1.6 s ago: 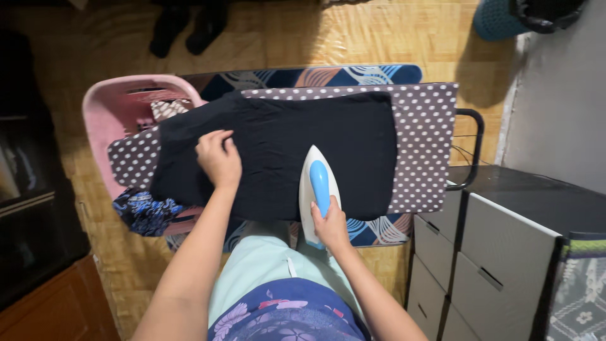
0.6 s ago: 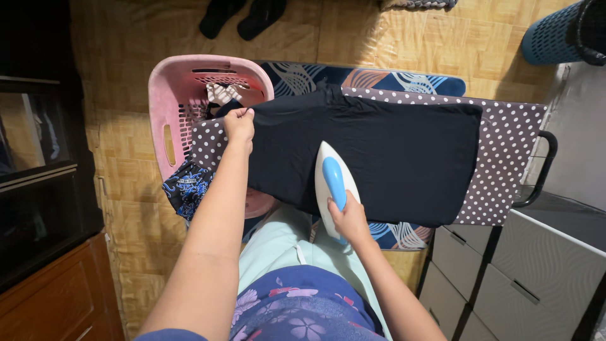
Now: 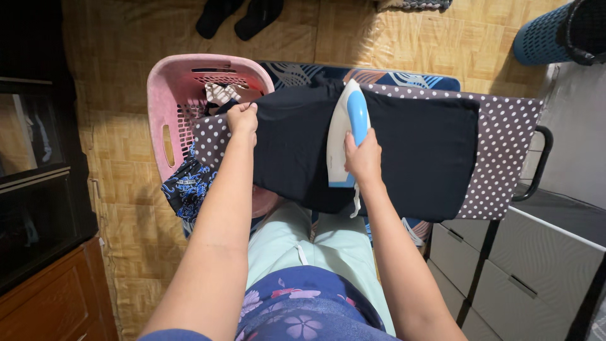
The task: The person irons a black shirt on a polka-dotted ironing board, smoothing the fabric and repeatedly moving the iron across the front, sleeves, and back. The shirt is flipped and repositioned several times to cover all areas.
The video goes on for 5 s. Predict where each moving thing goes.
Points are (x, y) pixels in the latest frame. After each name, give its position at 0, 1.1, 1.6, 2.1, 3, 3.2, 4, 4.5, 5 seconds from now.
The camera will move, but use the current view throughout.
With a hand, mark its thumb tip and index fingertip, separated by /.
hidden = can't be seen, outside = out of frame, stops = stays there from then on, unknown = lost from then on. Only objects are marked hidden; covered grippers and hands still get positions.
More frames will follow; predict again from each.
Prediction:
white and blue iron: (348, 135) (357, 176) (376, 118) (390, 177) (351, 157) (329, 134) (315, 160) (340, 155) (324, 140)
black shirt: (365, 152) (349, 135) (349, 135) (349, 135) (349, 135) (339, 133) (327, 138) (342, 123) (343, 126)
left hand: (256, 105)/(254, 107) (332, 154)/(339, 133) (342, 161)/(339, 131) (349, 159)/(345, 128) (256, 127)/(232, 115) (238, 126)/(229, 124) (254, 126)/(247, 122) (274, 119)/(273, 121) (195, 132)/(199, 136)
right hand: (347, 135)/(356, 140) (357, 182)/(368, 182) (379, 114)/(394, 116) (390, 184)/(401, 180) (349, 163)/(354, 158) (329, 137)/(336, 133) (316, 165)/(325, 160) (341, 161)/(352, 161) (330, 149)/(337, 140)

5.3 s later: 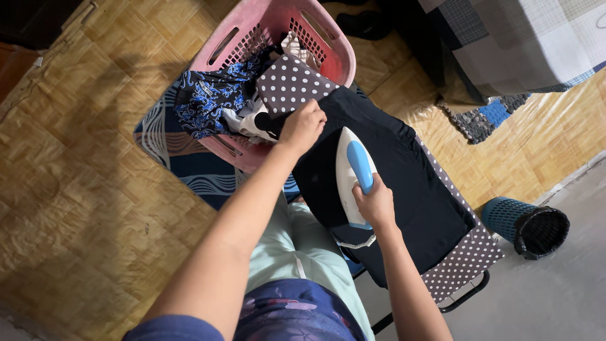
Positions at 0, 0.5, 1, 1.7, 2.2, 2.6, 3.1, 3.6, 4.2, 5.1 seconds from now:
white and blue iron: (356, 176) (356, 176) (358, 176) (357, 174) (338, 142) (359, 150) (341, 129) (407, 198) (370, 138) (389, 138)
black shirt: (383, 176) (383, 177) (385, 178) (388, 176) (384, 186) (373, 182) (389, 182) (370, 169) (382, 174) (373, 177)
left hand: (324, 123)/(323, 121) (323, 126)/(322, 125) (323, 121)/(320, 121) (323, 113)/(321, 113) (284, 96)/(279, 97) (290, 110)/(284, 109) (299, 138)/(301, 132) (342, 183)/(337, 175) (339, 176)/(336, 171) (335, 177)/(332, 174)
right hand: (356, 185)/(365, 185) (357, 185)/(364, 186) (357, 185)/(365, 184) (357, 183)/(366, 176) (335, 154)/(348, 144) (359, 162)/(371, 153) (351, 142)/(362, 129) (408, 208)/(417, 205) (358, 144)/(381, 141) (391, 145)/(402, 136)

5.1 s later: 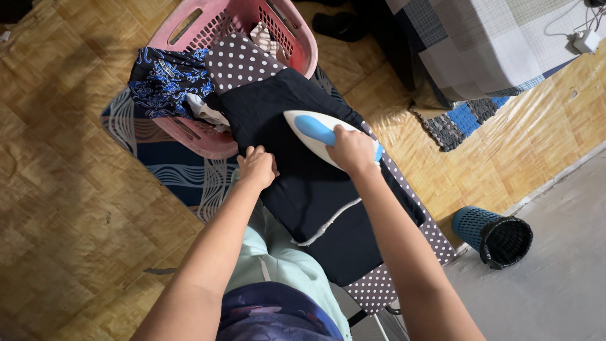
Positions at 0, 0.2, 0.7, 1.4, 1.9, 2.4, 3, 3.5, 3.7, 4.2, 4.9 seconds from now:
white and blue iron: (327, 138) (336, 139) (372, 186) (376, 204) (384, 165) (375, 184) (372, 224) (386, 202) (373, 237) (392, 200) (407, 208)
black shirt: (317, 177) (320, 174) (328, 170) (334, 181) stops
left hand: (277, 175)/(273, 172) (276, 173)/(272, 170) (286, 166)/(280, 159) (355, 158)/(369, 138) (356, 158)/(367, 137) (357, 159)/(370, 138) (363, 169)/(373, 145) (364, 175)/(373, 144) (365, 176)/(373, 144) (372, 179)/(386, 165) (375, 192)/(389, 168)
right hand: (328, 146)/(339, 137) (338, 147)/(348, 141) (369, 189)/(381, 194) (376, 199)/(383, 207) (385, 162)/(392, 171) (375, 182)/(385, 189) (373, 222)/(379, 232) (389, 198)/(396, 207) (373, 235)/(380, 244) (394, 198)/(401, 210) (412, 206)/(418, 218)

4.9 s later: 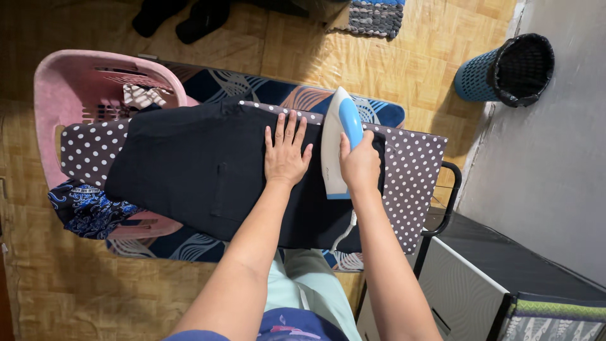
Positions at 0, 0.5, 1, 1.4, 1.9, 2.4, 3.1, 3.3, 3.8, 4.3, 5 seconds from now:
white and blue iron: (343, 142) (367, 154) (370, 202) (344, 220) (268, 226) (204, 224) (122, 201) (125, 202) (128, 204) (163, 169) (176, 165)
black shirt: (246, 172) (246, 172) (246, 172) (246, 172) (246, 172) (217, 174) (222, 176) (233, 171) (227, 178) (234, 183) (242, 180)
left hand: (310, 146)/(303, 117) (311, 145)/(304, 115) (310, 144)/(304, 115) (290, 133)/(285, 111) (127, 203)/(105, 207) (125, 189)/(122, 190) (122, 198)/(118, 202) (134, 194)/(130, 194) (127, 201)/(122, 201) (127, 198)/(126, 196) (129, 196)/(126, 195)
right hand: (343, 137)/(362, 142) (371, 146)/(387, 151) (375, 198)/(384, 204) (343, 224)/(353, 223) (264, 242)/(279, 230) (198, 232)/(217, 221) (114, 203)/(131, 197) (120, 208)/(135, 200) (121, 212)/(139, 200) (168, 179)/(173, 165) (183, 172)/(187, 161)

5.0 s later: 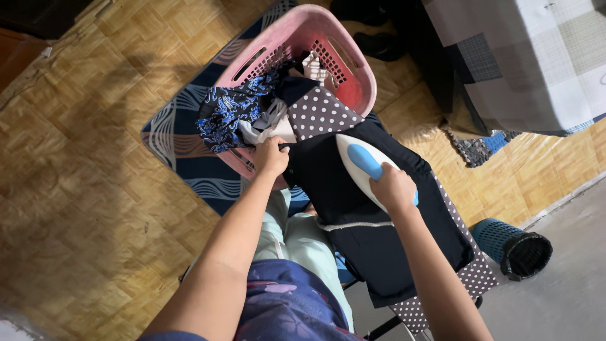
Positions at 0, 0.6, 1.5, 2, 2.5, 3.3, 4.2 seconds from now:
white and blue iron: (370, 169) (355, 156) (435, 244) (418, 221) (398, 241) (410, 217) (409, 250)
black shirt: (379, 208) (384, 206) (384, 201) (384, 201) (384, 201) (384, 201) (389, 194)
left hand: (288, 148)/(284, 144) (288, 148)/(282, 139) (362, 166)/(366, 161) (377, 185)/(388, 163) (375, 185)/(389, 165) (374, 184)/(385, 162) (334, 171)/(343, 149)
right hand: (373, 179)/(381, 174) (355, 163)/(362, 157) (441, 247)/(436, 249) (417, 214)/(411, 225) (388, 240)/(392, 247) (400, 218)/(413, 224) (410, 247)/(410, 253)

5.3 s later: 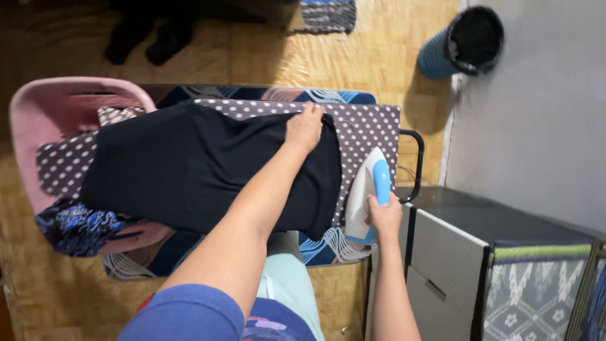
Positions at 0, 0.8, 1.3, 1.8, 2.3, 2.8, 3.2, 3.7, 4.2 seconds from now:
white and blue iron: (369, 196) (285, 231) (261, 189) (239, 195) (213, 200) (208, 215) stops
black shirt: (218, 169) (215, 178) (215, 178) (215, 178) (215, 178) (258, 175) (292, 180) (301, 181) (304, 180)
left hand: (320, 123)/(322, 111) (274, 118)/(278, 114) (193, 159)/(188, 130) (177, 149)/(190, 139) (180, 138)/(191, 128) (301, 134)/(308, 129) (328, 129)/(330, 125) (325, 119)/(332, 121) (328, 120)/(334, 112)
right hand: (371, 196)/(375, 200) (279, 243)/(288, 237) (253, 195)/(270, 192) (231, 205)/(236, 204) (191, 211)/(210, 208) (319, 209)/(333, 208) (313, 211)/(324, 210) (332, 226)/(333, 226) (320, 221)/(328, 212)

